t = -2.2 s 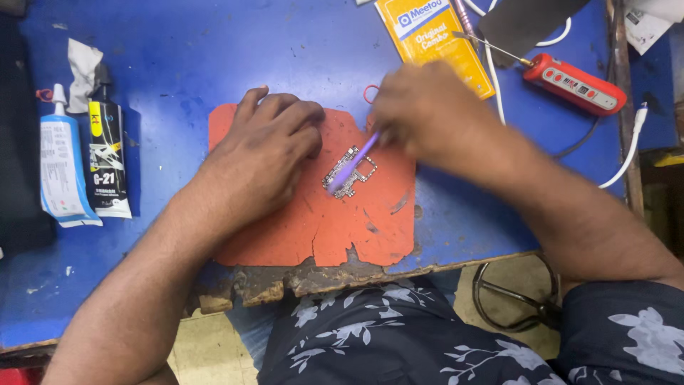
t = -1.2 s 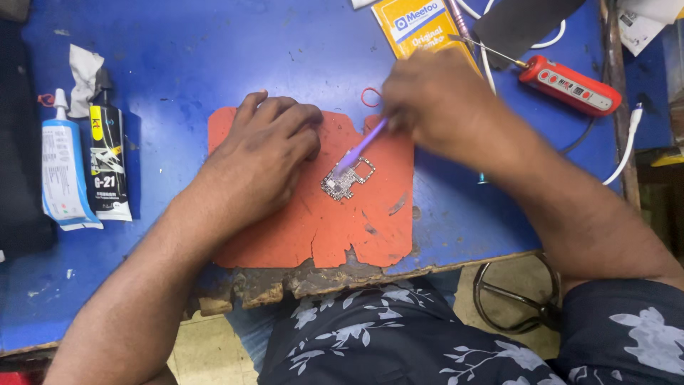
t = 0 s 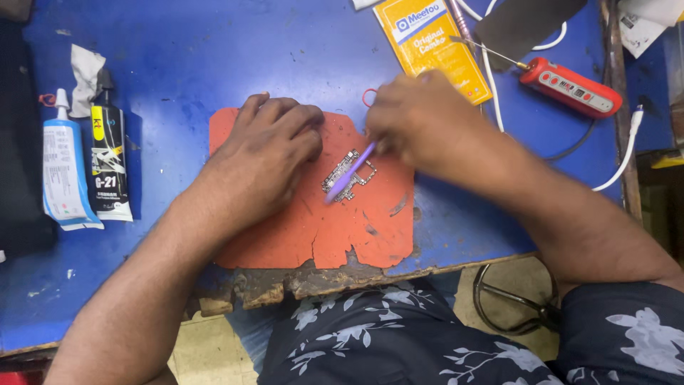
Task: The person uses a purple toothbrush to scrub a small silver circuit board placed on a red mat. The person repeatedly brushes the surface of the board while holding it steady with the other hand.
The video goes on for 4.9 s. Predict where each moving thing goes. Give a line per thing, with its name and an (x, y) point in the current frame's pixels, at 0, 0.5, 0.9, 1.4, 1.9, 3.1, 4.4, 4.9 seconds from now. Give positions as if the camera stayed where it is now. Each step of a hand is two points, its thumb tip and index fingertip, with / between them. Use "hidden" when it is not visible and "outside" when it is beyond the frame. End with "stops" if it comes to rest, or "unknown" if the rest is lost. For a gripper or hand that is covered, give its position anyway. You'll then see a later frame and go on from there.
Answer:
purple toothbrush: (354, 169) (352, 158) (346, 170) (362, 143) (350, 166) (369, 138) (392, 133) (387, 140)
left hand: (299, 161)/(312, 145) (297, 163)/(312, 143) (296, 163)/(311, 146) (297, 162)/(311, 143) (297, 163)/(310, 145) (298, 160)/(312, 143) (314, 184)/(326, 156) (316, 184)/(329, 153)
right hand: (384, 149)/(382, 134) (389, 133)/(379, 122) (392, 133)/(385, 124) (383, 128)/(386, 113) (386, 138)/(379, 127) (389, 121)/(397, 108) (421, 110)/(423, 89) (413, 113)/(408, 101)

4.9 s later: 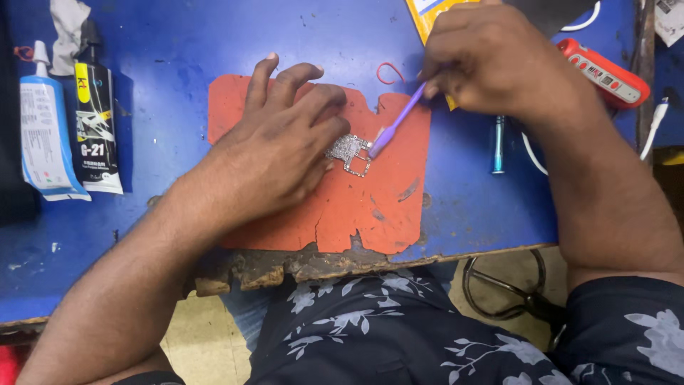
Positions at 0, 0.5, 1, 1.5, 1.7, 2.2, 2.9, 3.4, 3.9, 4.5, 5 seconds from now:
purple toothbrush: (399, 120) (388, 134) (374, 141) (371, 137) (380, 124) (379, 121) (371, 122) (347, 141) (369, 126) (370, 130) (359, 144)
left hand: (322, 162)/(339, 130) (323, 162)/(340, 131) (321, 160)/(340, 132) (319, 161)/(335, 132) (319, 160)/(338, 131) (321, 158)/(336, 129) (328, 171)/(332, 128) (326, 171)/(332, 133) (331, 170)/(330, 134) (339, 171)/(322, 129) (328, 174)/(322, 132)
right hand: (429, 92)/(426, 78) (414, 99)/(413, 93) (411, 107)/(416, 95) (410, 109)/(421, 96) (412, 101)/(421, 92) (403, 100)/(413, 90) (400, 105)/(403, 93) (392, 120)/(394, 113) (404, 115)/(409, 100) (415, 112)/(419, 101) (403, 121)/(395, 111)

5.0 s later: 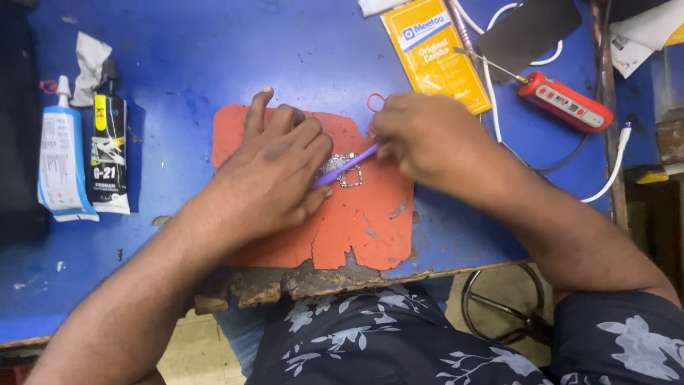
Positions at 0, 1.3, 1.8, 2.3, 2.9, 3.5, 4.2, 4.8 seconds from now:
purple toothbrush: (351, 164) (347, 162) (366, 145) (357, 155) (359, 152) (354, 158) (376, 150) (372, 156)
right hand: (390, 142)/(383, 133) (396, 140)/(392, 135) (400, 138)/(405, 131) (396, 149)/(388, 133) (396, 144)/(394, 132) (400, 150)/(393, 137) (415, 140)/(416, 131) (412, 151)/(411, 143)

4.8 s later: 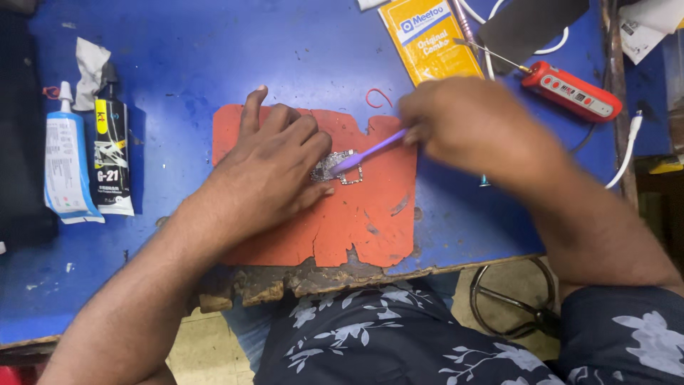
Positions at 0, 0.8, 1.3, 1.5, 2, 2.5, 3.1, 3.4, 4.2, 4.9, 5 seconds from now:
purple toothbrush: (371, 152) (370, 155) (347, 166) (353, 154) (372, 142) (367, 141) (358, 145) (371, 138) (354, 147) (344, 154) (324, 161)
left hand: (325, 192)/(318, 150) (323, 195)/(316, 150) (326, 194)/(319, 150) (325, 194)/(318, 151) (327, 196)/(316, 151) (334, 197)/(318, 144) (325, 195)/(330, 143) (324, 195)/(335, 138) (317, 186)/(323, 145) (299, 151)/(307, 133) (293, 158)/(307, 133)
right hand: (411, 145)/(410, 137) (412, 146)/(410, 138) (402, 151)/(392, 144) (403, 141)/(378, 119) (408, 136)/(399, 122) (420, 128)/(419, 122) (387, 141)/(377, 121) (404, 133)/(403, 121) (382, 154)/(370, 134) (369, 160)/(364, 149) (372, 166)/(362, 157)

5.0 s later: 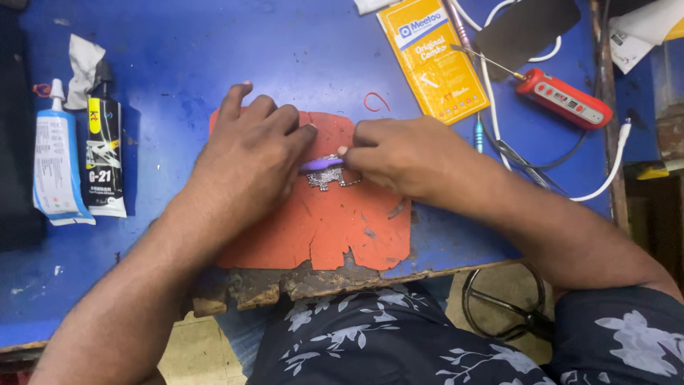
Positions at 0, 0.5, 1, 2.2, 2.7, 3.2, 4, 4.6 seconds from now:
purple toothbrush: (324, 163) (345, 154) (330, 162) (333, 167) (349, 171) (325, 178) (340, 151) (340, 152)
left hand: (293, 159)/(307, 135) (282, 149)/(300, 138) (284, 152)/(298, 136) (284, 149)/(300, 132) (286, 148)/(297, 136) (286, 150)/(297, 136) stops
right hand: (371, 168)/(361, 159) (374, 156)/(357, 147) (384, 164)/(365, 160) (387, 164)/(371, 158) (398, 166)/(367, 167) (388, 176)/(364, 169) (374, 155)/(357, 141) (372, 154)/(355, 140)

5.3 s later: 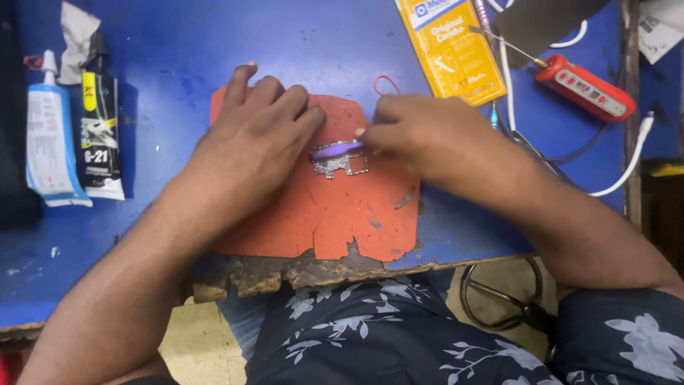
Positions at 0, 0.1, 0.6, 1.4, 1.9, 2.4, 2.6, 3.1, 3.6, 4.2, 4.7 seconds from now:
purple toothbrush: (339, 150) (349, 149) (330, 147) (354, 139) (329, 147) (361, 145) (334, 154) (336, 148) (354, 158) (357, 158) (389, 81)
right hand: (405, 149)/(386, 141) (397, 155)/(375, 139) (384, 155)/(363, 142) (381, 136)/(379, 132) (387, 156)/(372, 143) (389, 139)/(382, 134) (401, 156)/(379, 145) (387, 156)/(365, 138) (386, 155)/(374, 153) (394, 155)/(376, 146) (439, 91)/(429, 79)

